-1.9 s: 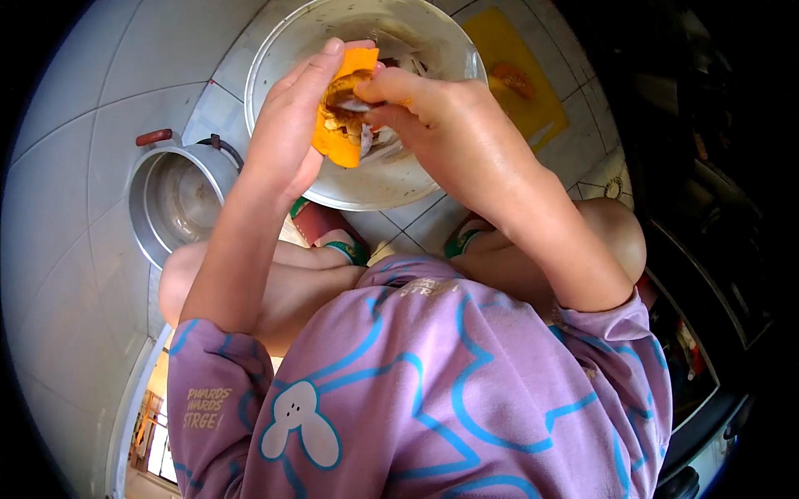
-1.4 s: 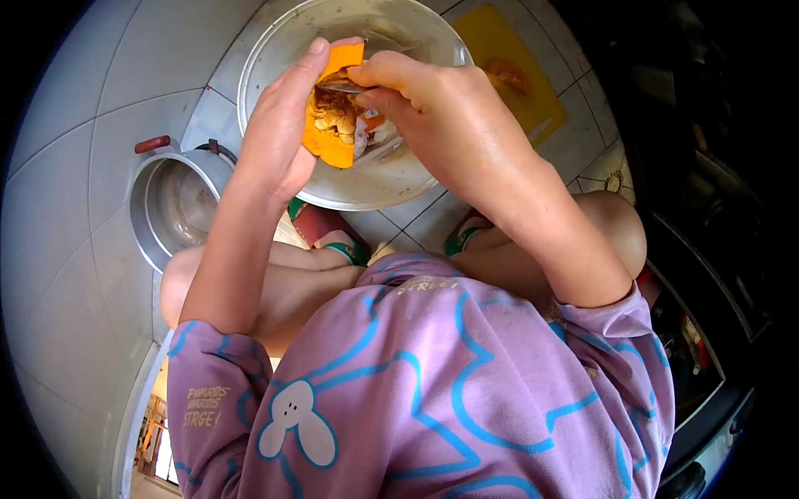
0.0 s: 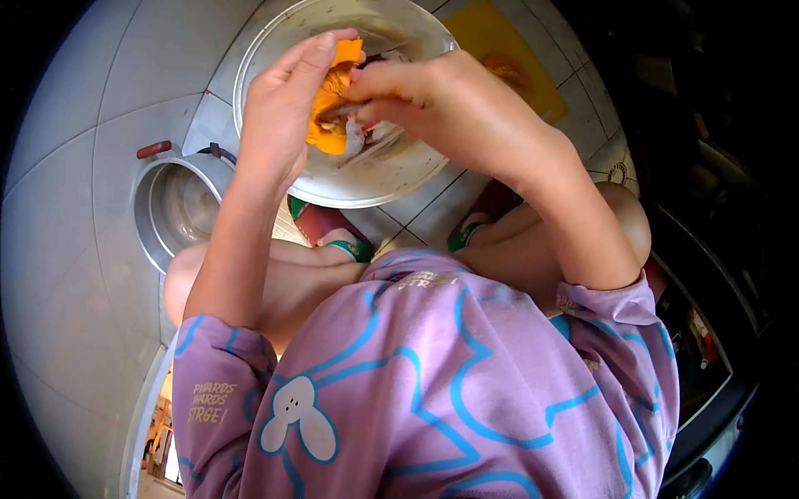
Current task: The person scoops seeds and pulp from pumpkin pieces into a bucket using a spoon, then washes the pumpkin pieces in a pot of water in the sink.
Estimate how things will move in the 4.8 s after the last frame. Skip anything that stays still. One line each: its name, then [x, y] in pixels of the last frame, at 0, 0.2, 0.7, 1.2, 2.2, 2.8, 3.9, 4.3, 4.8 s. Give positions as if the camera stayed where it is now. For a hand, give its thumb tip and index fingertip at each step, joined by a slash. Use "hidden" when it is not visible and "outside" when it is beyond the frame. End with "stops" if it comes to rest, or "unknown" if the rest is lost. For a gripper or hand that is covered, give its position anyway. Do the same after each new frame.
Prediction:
hollowed pumpkin wedge: [332, 97] [321, 90] [317, 76] [324, 74] [297, 77] [289, 84] [303, 105] [301, 102] [293, 107]
metal spoon: [342, 111] [339, 69] [326, 101] [333, 92] hidden [368, 101] [378, 93] [343, 98] [346, 105]
left hand: [326, 41]/[353, 39] [308, 26]/[341, 25] [298, 21]/[328, 14] [340, 30]/[354, 17] [292, 17]/[310, 14] [255, 28]/[299, 26] [280, 47]/[306, 49] [274, 41]/[314, 48] [277, 42]/[315, 49]
right hand: [375, 112]/[357, 104] [373, 80]/[358, 66] [363, 101]/[346, 83] [355, 126]/[348, 118] [385, 116]/[387, 102] [383, 113]/[379, 91] [375, 111]/[389, 109] [355, 111]/[363, 113] [365, 118]/[370, 129]

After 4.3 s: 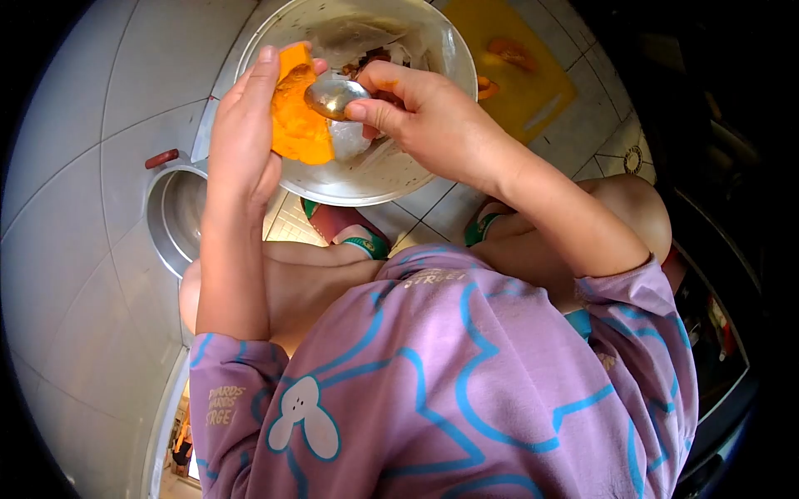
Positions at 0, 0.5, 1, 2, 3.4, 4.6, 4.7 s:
hollowed pumpkin wedge: [298, 106] [289, 112] [290, 116] [277, 100] hidden [474, 42] [474, 42]
tapered pumpkin wedge: [511, 55] [511, 55] [511, 55] [511, 55] [511, 55] outside [324, 45]
metal spoon: [340, 99] [341, 105] [376, 73] [364, 114] hidden hidden hidden
left hand: [264, 48]/[307, 50] [268, 49]/[309, 51] [276, 47]/[320, 54] [226, 44]/[268, 36] [500, 40]/[498, 30] outside [278, 32]/[310, 17]
right hand: [352, 110]/[363, 112] [361, 117]/[369, 127] [385, 95]/[385, 101] [372, 114]/[380, 124] [374, 196]/[344, 162] [383, 105]/[378, 73] [387, 87]/[386, 58]

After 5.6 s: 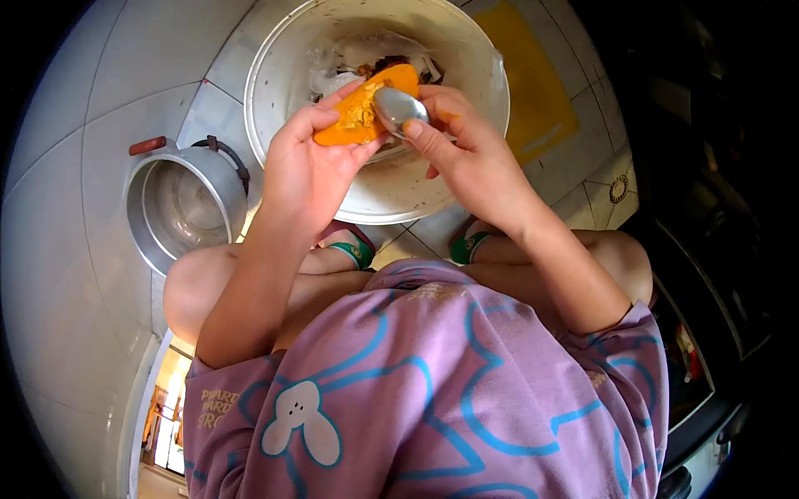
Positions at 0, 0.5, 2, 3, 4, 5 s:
tapered pumpkin wedge: [365, 107] [353, 111] [355, 108] [331, 103] [346, 104] [340, 118]
metal spoon: [401, 111] [408, 104] [372, 130] [404, 146] [397, 107] [376, 126]
left hand: [326, 97]/[359, 83] [331, 90]/[371, 79] [304, 79]/[357, 59] [292, 78]/[324, 50] [345, 112]/[339, 80] [344, 129]/[339, 94]
right hand: [408, 127]/[404, 108] [414, 118]/[417, 124] [378, 131]/[368, 118] [386, 120]/[383, 127] [394, 120]/[393, 119] [389, 132]/[400, 127]

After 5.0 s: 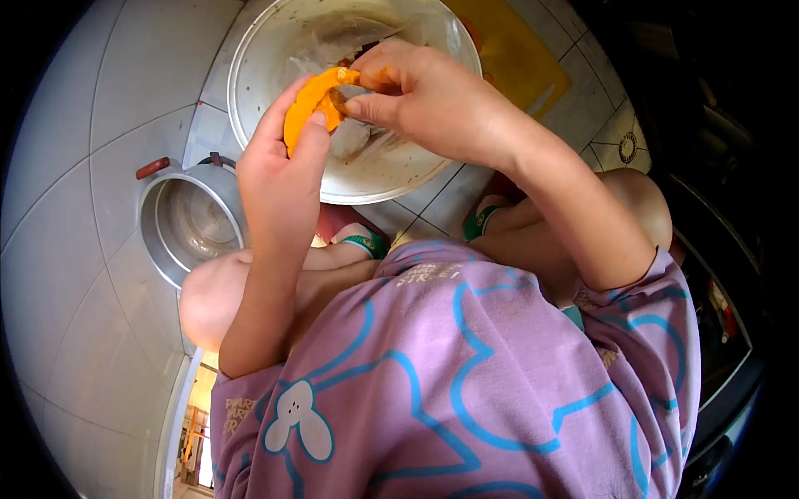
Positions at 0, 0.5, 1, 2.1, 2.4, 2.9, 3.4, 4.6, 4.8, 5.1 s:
tapered pumpkin wedge: [316, 106] [311, 109] [299, 100] [280, 109] [282, 118] [294, 108] [245, 105] [227, 73] [239, 56] [537, 116]
metal spoon: [345, 104] [353, 101] [360, 83] [344, 95] [400, 54] [354, 106] [385, 74] hidden hidden [642, 40]
left hand: [315, 111]/[308, 83] [312, 114]/[299, 87] [286, 107]/[283, 86] [246, 119]/[268, 98] [256, 127]/[271, 101] [280, 123]/[276, 81] [233, 114]/[226, 74] [231, 77]/[216, 47] [219, 50]/[237, 8] [562, 121]/[549, 103]
right hand: [356, 105]/[370, 101] [352, 112]/[356, 103] [356, 104]/[372, 98] [351, 113]/[362, 95] [398, 66]/[414, 59] [353, 118]/[370, 110] [379, 77]/[392, 87] [399, 139]/[384, 130] [480, 96]/[478, 80] [662, 67]/[650, 59]

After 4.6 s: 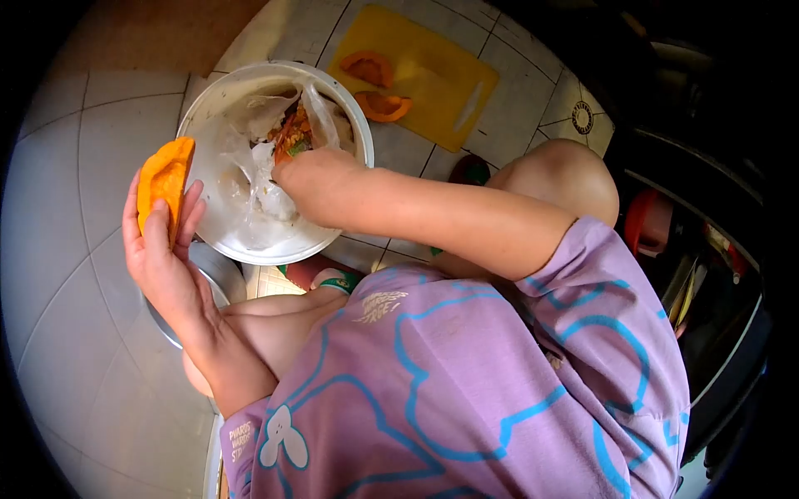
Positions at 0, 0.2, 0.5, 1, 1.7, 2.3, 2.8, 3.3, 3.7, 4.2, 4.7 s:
hollowed pumpkin wedge: [367, 69] [367, 69] [367, 69] [367, 69] [367, 69] [367, 69] [394, 62] [391, 52] outside hidden hidden
tapered pumpkin wedge: [165, 185] [160, 182] [449, 124] [411, 106] [425, 125] [425, 125] [416, 124] [410, 123] [438, 121] [424, 461] hidden
curved pumpkin wedge: [382, 106] [382, 106] [382, 106] [382, 106] [382, 106] [382, 106] [377, 98] [372, 85] [395, 67] hidden hidden
metal spoon: hidden hidden outside [435, 80] [438, 89] [428, 104] [428, 109] [426, 110] [465, 110] [550, 251] hidden
yellow cutting board: [412, 77] [412, 77] [412, 77] [412, 77] [412, 77] [410, 95] [413, 97] [409, 97] [440, 72] hidden hidden
left hand: [158, 199]/[149, 174] [134, 202]/[141, 161] [440, 127]/[433, 112] [410, 125]/[386, 109] [372, 143]/[366, 130] [345, 104]/[361, 108] [361, 124]/[378, 122] [366, 106]/[379, 94] [371, 100]/[378, 94] [27, 248]/[102, 126] unknown
right hand: [308, 195]/[298, 189] [315, 152]/[324, 134] [513, 15]/[507, 16] [419, 83]/[418, 81] [442, 98]/[437, 81] [483, 87]/[483, 90] [468, 77]/[467, 87] [471, 84]/[462, 91] [538, 80]/[523, 87] unknown

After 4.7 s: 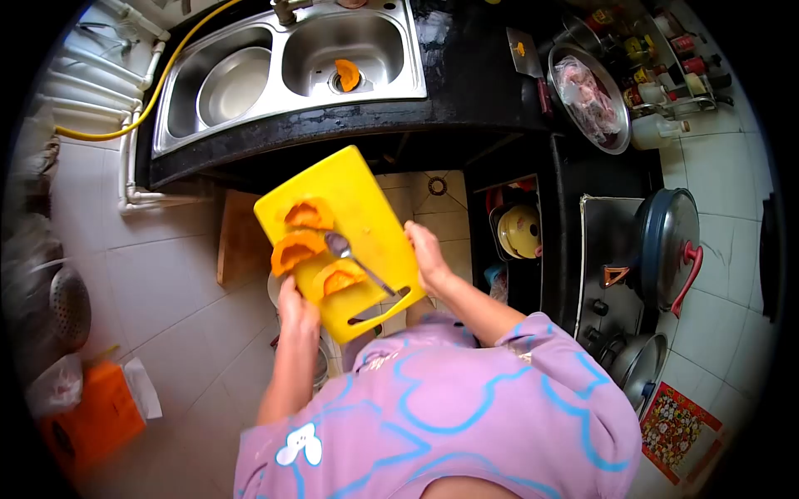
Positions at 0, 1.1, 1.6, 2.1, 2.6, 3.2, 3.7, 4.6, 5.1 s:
hollowed pumpkin wedge: [308, 215] [461, 47] [466, 40] stops
tapered pumpkin wedge: [338, 278] [462, 90] [471, 85] stops
curved pumpkin wedge: [297, 251] [444, 48] [452, 45] stops
metal spoon: [357, 262] [479, 97] [485, 82] stops
yellow cutting board: [341, 242] [467, 89] [473, 76] stops
cleaver with dark red handle: [529, 65] [529, 65] [529, 65] [532, 47] [403, 35] [259, 60] [257, 55] [248, 44] [229, 62]
small pumpkin sliver: [521, 50] [521, 50] [521, 50] [532, 33] [385, 24] [230, 75] [221, 63] [221, 63] hidden
left hand: [293, 270]/[302, 258] [436, 68]/[439, 72] [427, 65]/[419, 67] [424, 42]/[423, 48] [366, 9]/[371, 26] [235, 74]/[236, 75] [227, 105]/[232, 105] [243, 96]/[237, 98] [209, 59]/[228, 58]
right hand: [409, 223]/[404, 235] [524, 97]/[512, 103] [536, 107]/[554, 104] [523, 79]/[528, 84] [456, 75]/[462, 63] [295, 70]/[306, 63] [270, 66]/[289, 62] [260, 59]/[272, 63] [259, 78]/[250, 63]

